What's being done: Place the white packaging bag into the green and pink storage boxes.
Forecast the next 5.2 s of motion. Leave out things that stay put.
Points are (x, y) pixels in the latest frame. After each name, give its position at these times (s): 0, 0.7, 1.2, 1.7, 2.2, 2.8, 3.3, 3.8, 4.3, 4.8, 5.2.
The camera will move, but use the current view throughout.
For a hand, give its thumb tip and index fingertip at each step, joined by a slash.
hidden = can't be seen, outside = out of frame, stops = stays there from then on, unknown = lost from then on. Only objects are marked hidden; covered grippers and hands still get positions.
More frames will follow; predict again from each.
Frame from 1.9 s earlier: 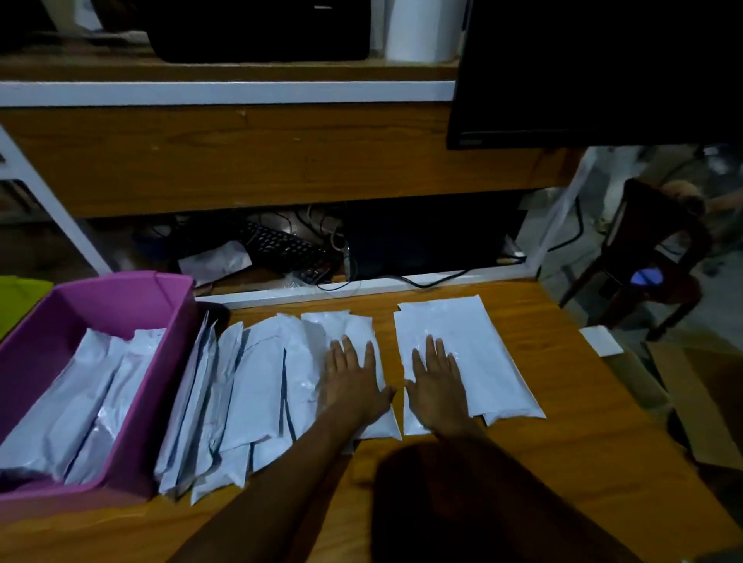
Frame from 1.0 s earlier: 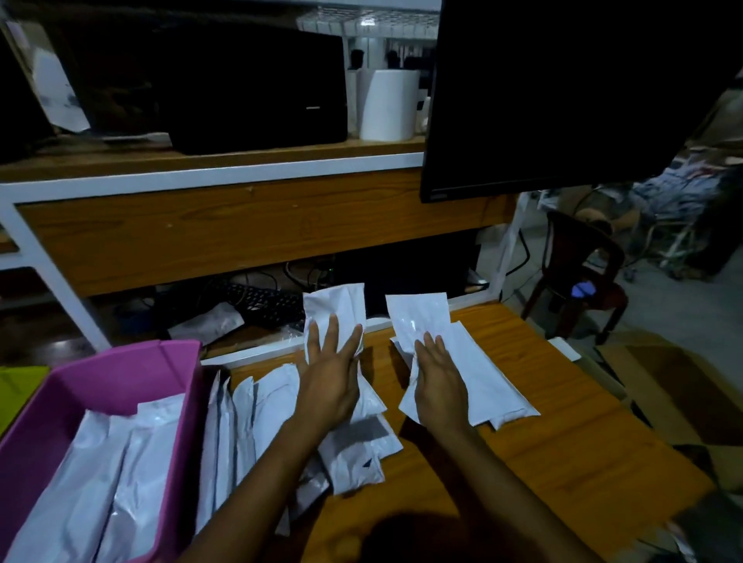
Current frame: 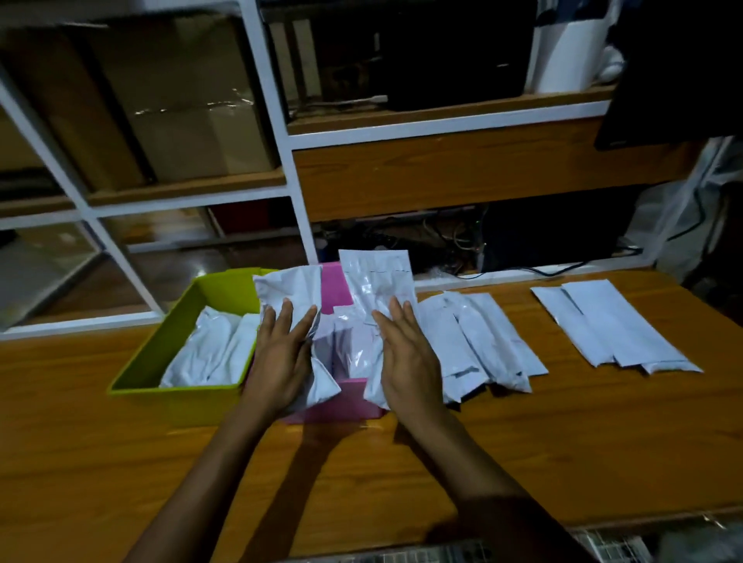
white packaging bag: (295, 337) (305, 345) (306, 349) (307, 343) stops
white packaging bag: (383, 325) (352, 340) (360, 351) (351, 340) stops
white packaging bag: (488, 339) (488, 339) (488, 339) (488, 339) (488, 339) (488, 339) (499, 341) (504, 335) (508, 306) (516, 286) (478, 341)
white packaging bag: (619, 323) (619, 323) (619, 323) (619, 323) (619, 323) (619, 323) (618, 321) (604, 323) (603, 308) (599, 286) (594, 339)
left hand: (308, 333)/(313, 310) (321, 350)/(322, 339) (320, 373)/(330, 340) (329, 312)/(308, 270) (448, 387)/(432, 345) (509, 323)/(497, 299) (526, 332)/(493, 303) (521, 311)/(506, 309) (511, 295)/(509, 273) (522, 274)/(521, 244) (482, 331)/(485, 290)
right hand: (390, 336)/(378, 309) (342, 354)/(346, 338) (347, 384)/(349, 329) (356, 317)/(367, 277) (497, 400)/(510, 357) (578, 337)/(582, 313) (589, 321)/(597, 310) (596, 321)/(597, 305) (603, 296)/(609, 279) (599, 279)/(607, 261) (580, 335)/(588, 306)

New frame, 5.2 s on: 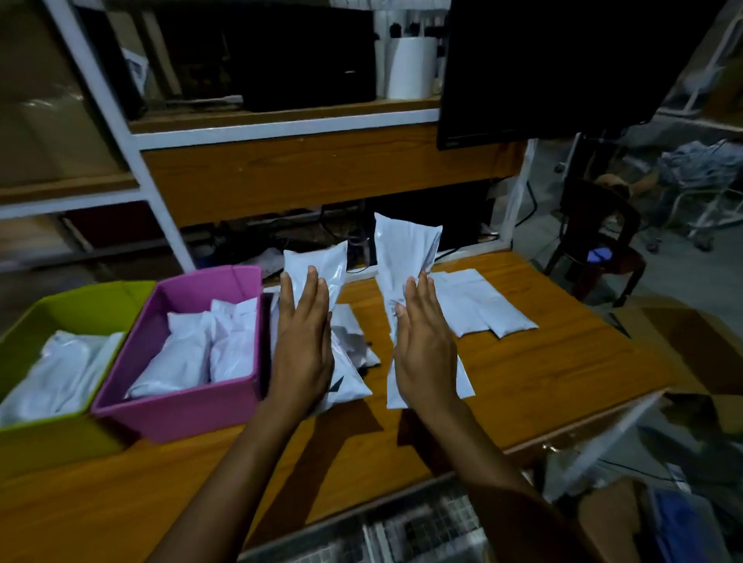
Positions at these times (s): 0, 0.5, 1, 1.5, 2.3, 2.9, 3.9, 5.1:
white packaging bag: (322, 325) (107, 385) (7, 348) (49, 378) (63, 384) (38, 381) stops
white packaging bag: (416, 310) (206, 352) (41, 316) (106, 357) (114, 369) (100, 365) stops
white packaging bag: hidden hidden hidden hidden hidden hidden (296, 341) (311, 300)
white packaging bag: hidden hidden hidden hidden hidden hidden (342, 327) (386, 288)
left hand: (327, 316)/(326, 278) (99, 370)/(99, 324) outside/(17, 305) (64, 353)/(68, 323) (68, 378)/(80, 337) (99, 310)/(88, 275) (311, 332)/(298, 326) (317, 294)/(310, 272)
right hand: (398, 308)/(411, 282) (184, 353)/(206, 316) (35, 309)/(60, 286) (88, 350)/(116, 343) (115, 402)/(115, 336) (132, 311)/(146, 277) (337, 343)/(331, 323) (397, 294)/(399, 282)

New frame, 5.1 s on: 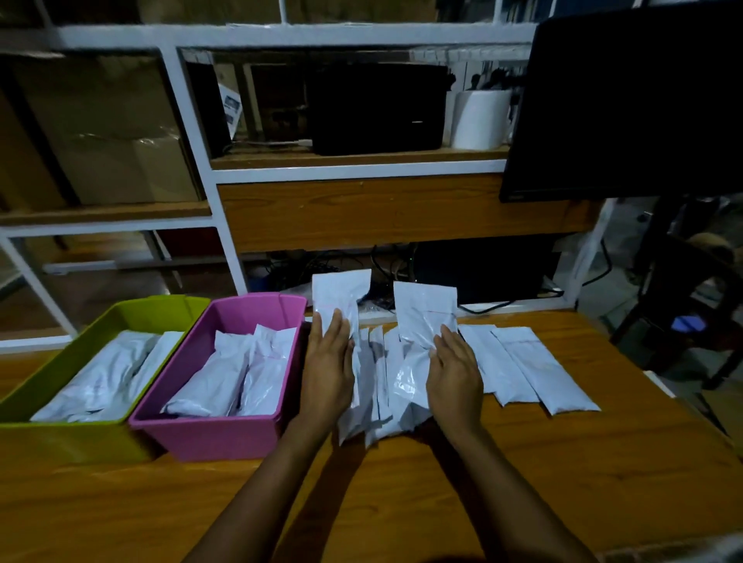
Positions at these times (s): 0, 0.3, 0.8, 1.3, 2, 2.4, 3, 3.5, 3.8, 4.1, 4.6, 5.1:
white packaging bag: (342, 348) (284, 361) (102, 354) (79, 345) (115, 381) (114, 380) (102, 373) stops
white packaging bag: (423, 345) (367, 364) (165, 346) (110, 335) (166, 383) (160, 381) (148, 370) stops
white packaging bag: (478, 354) (478, 354) (478, 354) (478, 354) (478, 354) (478, 354) (478, 354) (478, 354) (478, 354) (478, 354) (478, 354) (454, 363)
left hand: (349, 342)/(347, 317) (295, 371)/(294, 337) (100, 361)/(106, 331) (72, 351)/(85, 357) (119, 401)/(137, 340) (123, 402)/(135, 338) (115, 362)/(121, 323) (271, 422)/(273, 383) (328, 376)/(325, 348) (350, 369)/(344, 358) (349, 365)/(340, 355) (380, 369)/(365, 355)
right hand: (433, 353)/(438, 340) (379, 385)/(386, 359) (188, 355)/(195, 330) (126, 334)/(133, 321) (157, 409)/(174, 354) (148, 406)/(168, 350) (143, 360)/(167, 312) (311, 421)/(336, 389) (389, 387)/(399, 367) (411, 368)/(415, 354) (414, 355)/(418, 343) (439, 364)/(450, 347)

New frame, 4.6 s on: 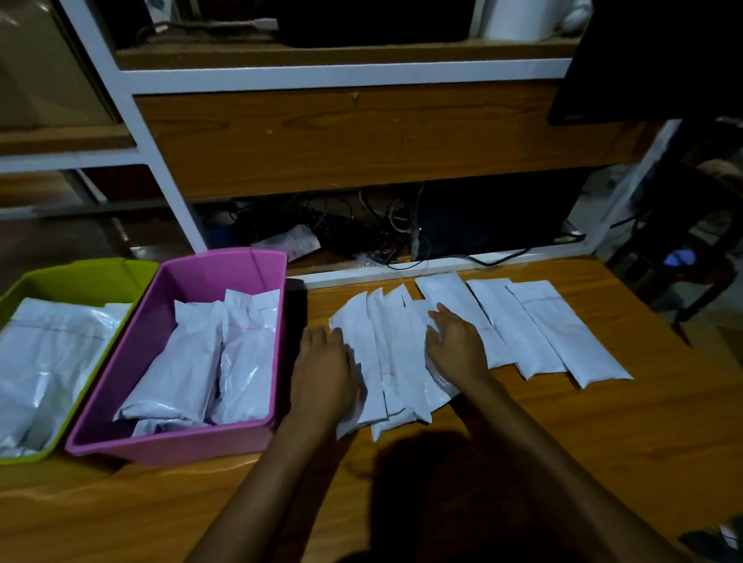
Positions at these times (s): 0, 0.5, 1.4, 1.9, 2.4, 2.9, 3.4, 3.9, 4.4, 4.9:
white packaging bag: (358, 360) (363, 356) (337, 293) (179, 399) (38, 449) (186, 355) (198, 356) (178, 354) stops
white packaging bag: (464, 319) (470, 326) (480, 275) (281, 403) (132, 448) (230, 348) (249, 352) stops
left hand: (350, 349)/(337, 335) (385, 345)/(365, 327) (346, 285)/(350, 257) (178, 399)/(191, 345) (36, 444)/(60, 384) (195, 348)/(194, 327) (222, 347)/(207, 317) (192, 301)/(193, 293) (319, 418)/(319, 379) (363, 350)/(353, 330)
right hand: (428, 328)/(430, 312) (453, 332)/(464, 311) (480, 292)/(488, 255) (291, 417)/(311, 365) (160, 441)/(163, 398) (230, 335)/(228, 325) (248, 353)/(254, 316) (243, 302)/(246, 271) (422, 413)/(421, 381) (427, 357)/(431, 333)

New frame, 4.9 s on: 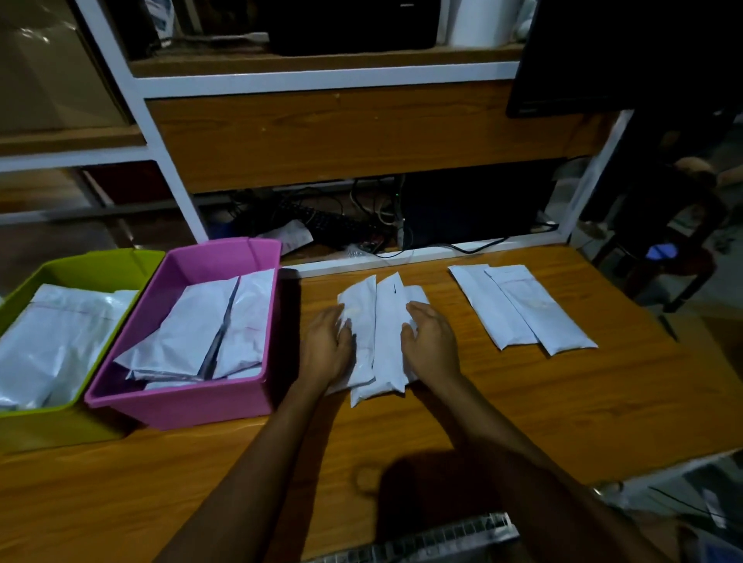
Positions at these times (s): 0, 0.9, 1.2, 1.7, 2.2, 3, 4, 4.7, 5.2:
white packaging bag: (355, 332) (334, 321) (341, 315) (227, 371) (11, 344) (55, 349) (51, 340) stops
white packaging bag: (389, 339) (381, 333) (396, 328) (313, 388) (94, 342) (115, 343) (110, 332) stops
white packaging bag: (418, 304) (418, 304) (418, 304) (418, 304) (418, 304) (418, 304) (418, 304) (418, 304) (425, 323)
left hand: (349, 320)/(341, 305) (327, 321)/(330, 299) (335, 316)/(333, 284) (200, 393)/(201, 337) outside (40, 301)/(51, 278) (21, 305)/(7, 257) (291, 400)/(288, 342) (378, 317)/(373, 293)
right hand: (406, 322)/(410, 304) (375, 326)/(371, 303) (401, 323)/(399, 291) (301, 391)/(310, 336) (73, 339)/(65, 287) (91, 337)/(111, 320) (45, 314)/(81, 269) (355, 414)/(390, 364) (437, 318)/(444, 302)

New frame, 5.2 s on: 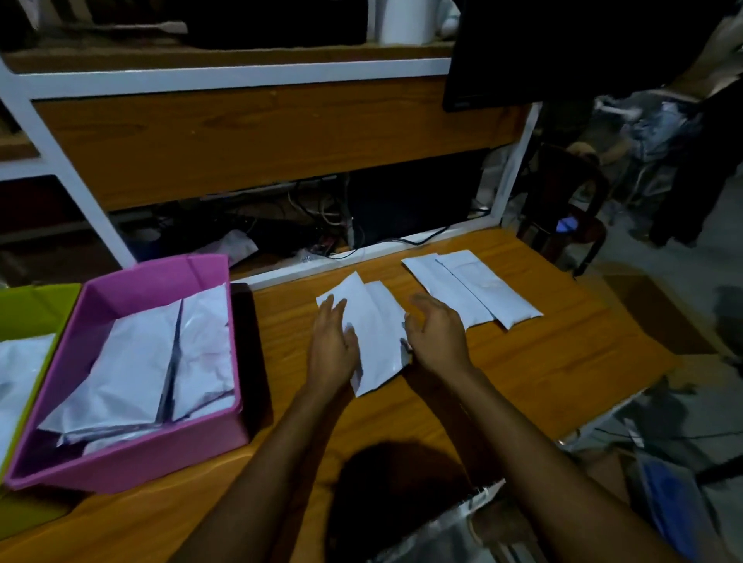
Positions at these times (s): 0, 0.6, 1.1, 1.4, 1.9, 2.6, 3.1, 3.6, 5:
white packaging bag: (362, 332) (333, 333) (333, 328) (330, 312) (183, 368) (147, 365) (153, 376) (156, 377) (182, 370)
white packaging bag: (392, 319) (379, 329) (390, 315) (402, 307) (299, 348) (189, 329) (215, 353) (219, 357) (228, 356)
left hand: (349, 322)/(339, 298) (343, 324)/(334, 298) (335, 324)/(334, 303) (334, 309)/(332, 276) (169, 377)/(164, 327) (137, 360)/(139, 350) (161, 400)/(145, 333) (163, 385)/(141, 333) (457, 336)/(432, 296)
right hand: (409, 313)/(413, 296) (358, 316)/(372, 290) (384, 299)/(393, 278) (397, 299)/(413, 267) (284, 348)/(299, 292) (148, 320)/(165, 281) (180, 377)/(180, 315) (187, 388)/(187, 320) (510, 334)/(519, 299)

